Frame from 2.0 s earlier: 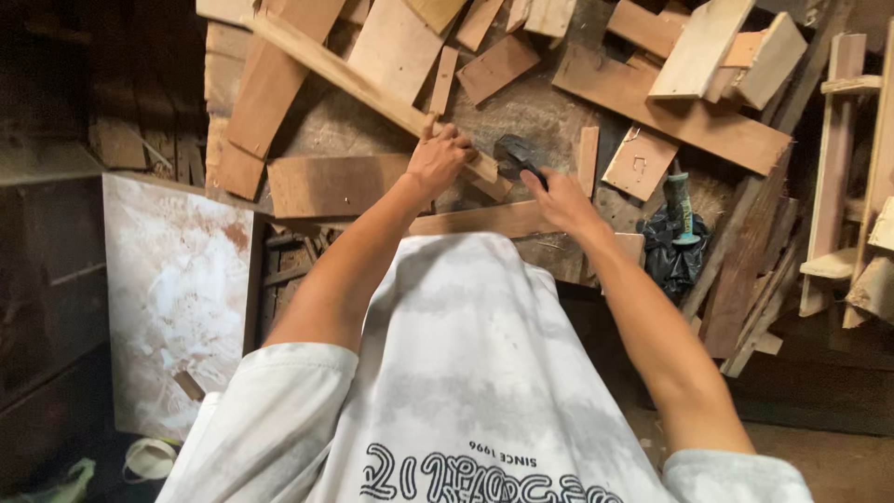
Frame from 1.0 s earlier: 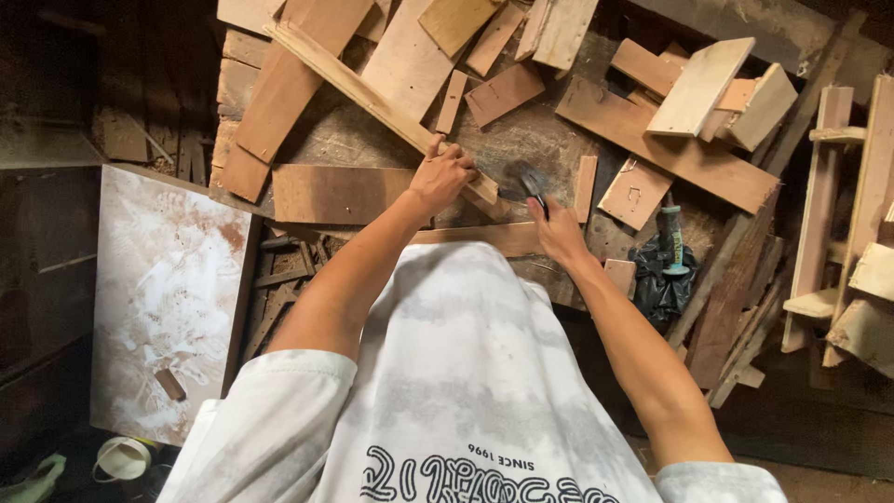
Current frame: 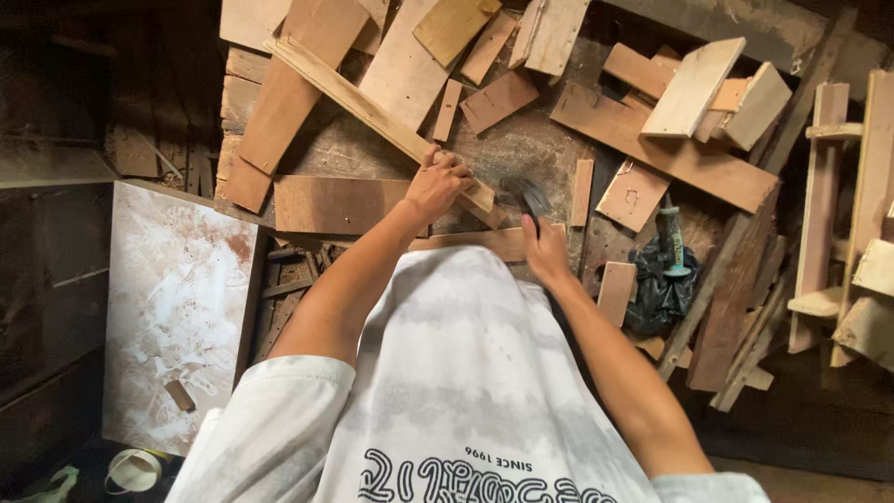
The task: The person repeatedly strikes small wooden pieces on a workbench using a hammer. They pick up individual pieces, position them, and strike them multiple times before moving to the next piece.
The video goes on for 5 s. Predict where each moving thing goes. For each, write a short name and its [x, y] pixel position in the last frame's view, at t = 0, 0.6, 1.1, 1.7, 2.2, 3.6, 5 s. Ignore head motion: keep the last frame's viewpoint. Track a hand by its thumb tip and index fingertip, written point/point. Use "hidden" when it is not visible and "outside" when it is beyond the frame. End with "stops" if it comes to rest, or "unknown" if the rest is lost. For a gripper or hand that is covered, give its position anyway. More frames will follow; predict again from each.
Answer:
claw hammer with black handle: [538, 228] [537, 226] [528, 224] [533, 230] [529, 234] [537, 231] [532, 197]
long pale wooden plank: [380, 122] [379, 122] [381, 122] [386, 124] [386, 125] [375, 140] [384, 202]
left hand: [455, 191]/[470, 187] [457, 191]/[470, 185] [456, 189]/[470, 183] [453, 193]/[473, 184] [453, 193]/[472, 184] [450, 185]/[490, 159] [473, 202]/[480, 159]
right hand: [523, 218]/[529, 223] [523, 218]/[528, 227] [518, 217]/[521, 226] [522, 219]/[524, 223] [525, 225]/[524, 226] [505, 228]/[531, 225] [497, 199]/[522, 183]

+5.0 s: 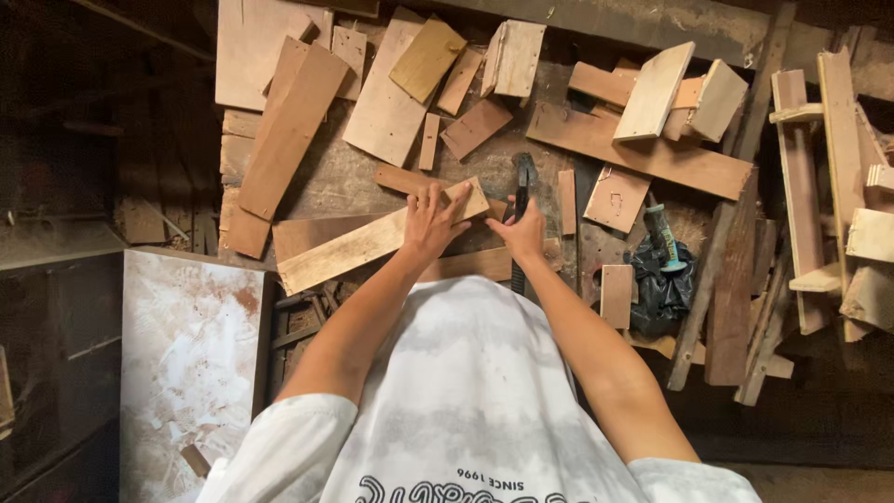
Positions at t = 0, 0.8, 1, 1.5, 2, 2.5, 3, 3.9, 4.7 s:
claw hammer with black handle: [521, 212] [540, 235] [532, 239] [524, 247] [499, 255] [485, 252] [479, 251] [489, 249] [484, 243]
long pale wooden plank: [383, 235] [388, 246] [391, 249] [390, 246] [385, 244] [396, 242] stops
right hand: [489, 218]/[510, 201] [522, 222]/[528, 219] [517, 223]/[523, 216] [507, 232]/[513, 237] [504, 231]/[495, 241] [498, 237]/[484, 241] [485, 236]/[473, 239] [482, 237]/[493, 233] [482, 226]/[489, 230]

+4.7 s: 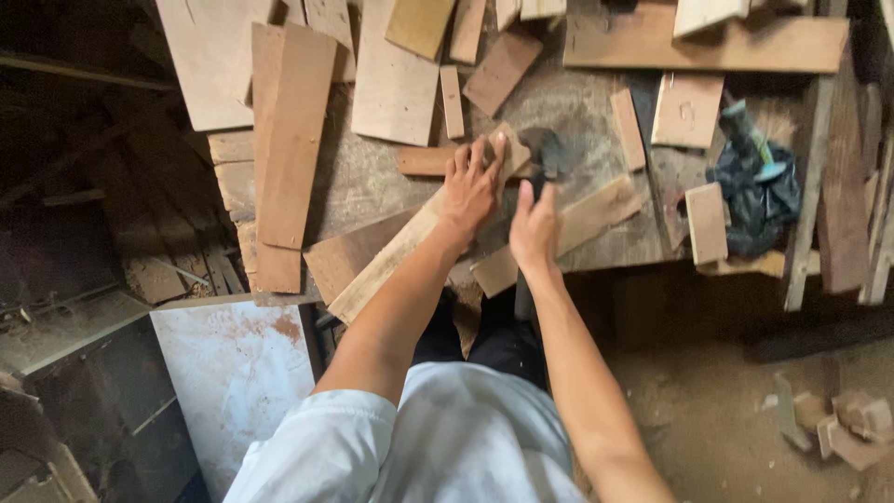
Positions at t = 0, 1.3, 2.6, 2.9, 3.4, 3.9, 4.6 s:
claw hammer with black handle: [535, 203] [560, 195] [550, 203] [549, 198] [539, 195] [613, 200] [567, 174]
long pale wooden plank: [430, 225] [429, 227] [430, 230] [430, 232] [422, 231] [415, 208] [420, 221]
left hand: [502, 182]/[502, 137] [498, 174]/[498, 138] [495, 174]/[490, 141] [492, 173]/[490, 141] [501, 177]/[490, 141] [467, 157]/[467, 113] [520, 145]/[524, 118]
right hand: [528, 184]/[536, 186] [545, 189]/[553, 192] [531, 187]/[542, 190] [530, 183]/[542, 183] [526, 181]/[542, 176] [589, 185]/[590, 191] [557, 174]/[570, 169]

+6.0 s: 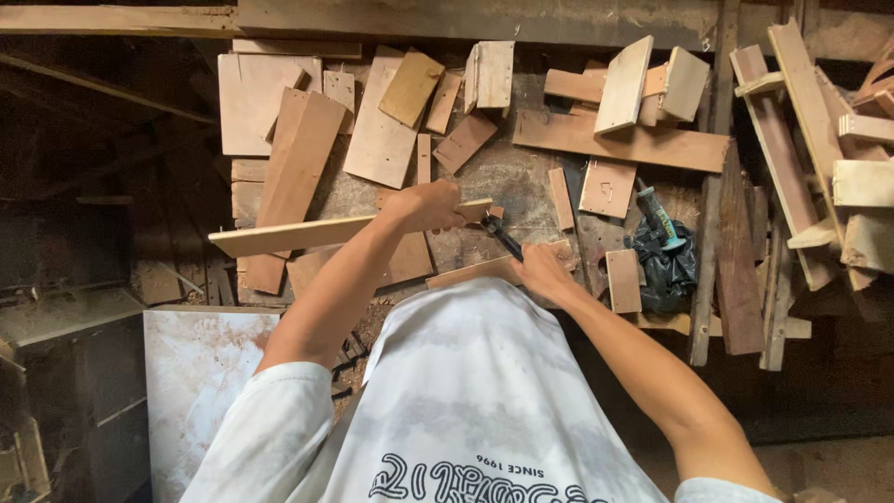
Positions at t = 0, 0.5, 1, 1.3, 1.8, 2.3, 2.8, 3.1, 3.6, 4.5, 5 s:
claw hammer with black handle: [520, 256] [530, 248] [540, 225] [535, 207] [526, 193] [514, 162] [487, 176] [490, 192] [555, 219] [541, 209] [502, 178]
long pale wooden plank: [349, 229] [399, 247] [398, 224] [401, 227] [403, 228] [407, 221] [417, 228] [430, 243] [413, 269] [421, 240] [430, 239]
left hand: [458, 222]/[444, 220] [475, 198]/[467, 200] [457, 196]/[469, 176] [451, 179]/[457, 185] [456, 168]/[462, 173] [427, 87]/[465, 134] [443, 99]/[461, 146] [476, 123]/[480, 170] [463, 144]/[467, 191] [483, 139]/[490, 191] [479, 103]/[489, 154]
right hand: [513, 259]/[526, 258] [505, 228]/[512, 238] [517, 204]/[521, 207] [509, 199]/[515, 196] [501, 181]/[509, 180] [503, 130]/[496, 137] [486, 143]/[485, 161] [505, 165]/[491, 174] [544, 199]/[549, 198] [520, 195]/[524, 194] [499, 151]/[502, 158]

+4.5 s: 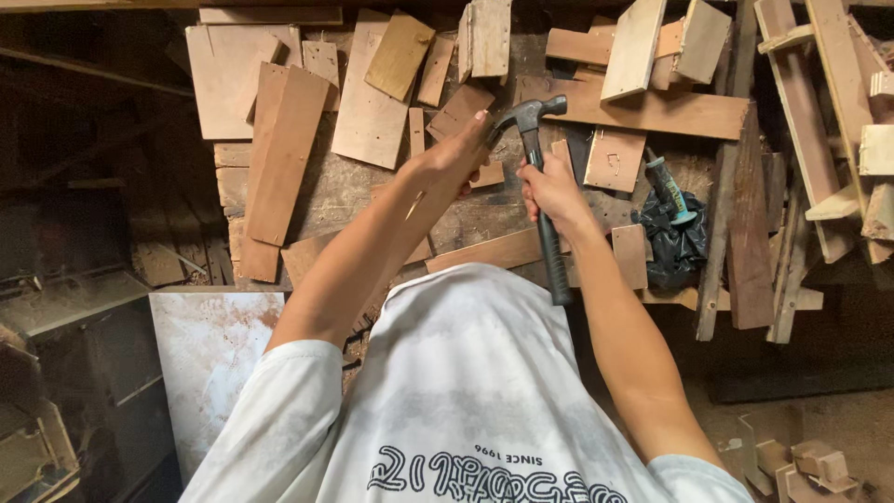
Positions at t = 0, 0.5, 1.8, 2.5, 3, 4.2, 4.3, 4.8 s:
claw hammer with black handle: [541, 184] [499, 153] [530, 174] [489, 170] [484, 178] [534, 185] [532, 185] [501, 178]
long pale wooden plank: [416, 221] [425, 220] [413, 203] [414, 222] [428, 227] [417, 216] [415, 216] [427, 223]
left hand: [478, 111]/[486, 166] [472, 70]/[485, 127] [471, 101]/[480, 137] [452, 86]/[478, 131] [477, 90]/[481, 126] [483, 118]/[482, 172] [484, 120]/[478, 172] [452, 95]/[496, 130]
right hand: [519, 170]/[523, 168] [495, 123]/[499, 130] [518, 149]/[519, 149] [475, 142]/[483, 143] [482, 149]/[483, 154] [519, 161]/[523, 167] [519, 167]/[525, 166] [495, 156]/[500, 164]

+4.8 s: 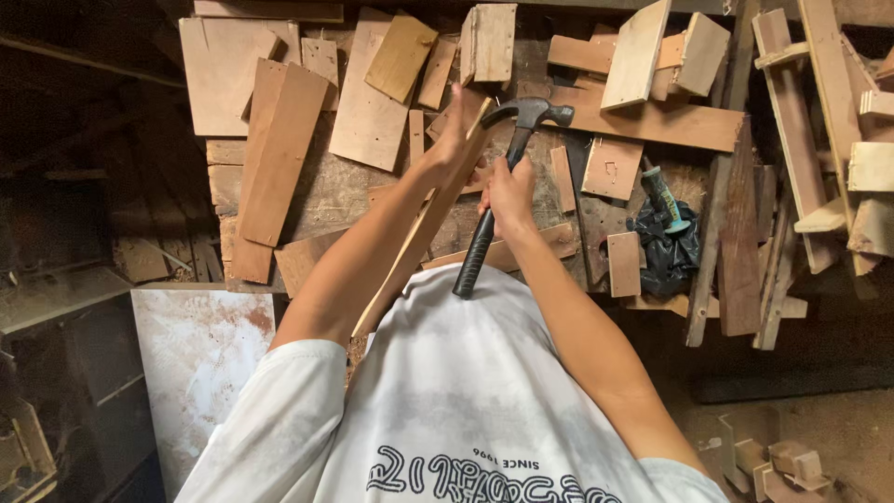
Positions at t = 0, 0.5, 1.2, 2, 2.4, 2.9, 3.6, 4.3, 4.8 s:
claw hammer with black handle: [503, 179] [500, 179] [493, 191] [551, 203] [559, 202] [539, 203] [533, 203] [519, 207] [545, 187]
long pale wooden plank: [426, 221] [413, 231] [434, 231] [399, 233] [413, 211] [359, 80] [394, 206] [404, 193] [416, 193]
left hand: [456, 93]/[498, 129] [456, 115]/[480, 155] [475, 118]/[490, 161] [453, 139]/[456, 176] [468, 130]/[467, 167] [320, 26]/[342, 2] [414, 210]/[401, 209] [416, 187]/[403, 159] [433, 218]/[426, 170]
right hand: [497, 156]/[502, 164] [496, 158]/[503, 165] [494, 165]/[493, 175] [540, 188]/[554, 180] [549, 188]/[554, 185] [525, 191]/[530, 186] [521, 184]/[521, 185] [509, 210]/[528, 193] [530, 185]/[544, 166]

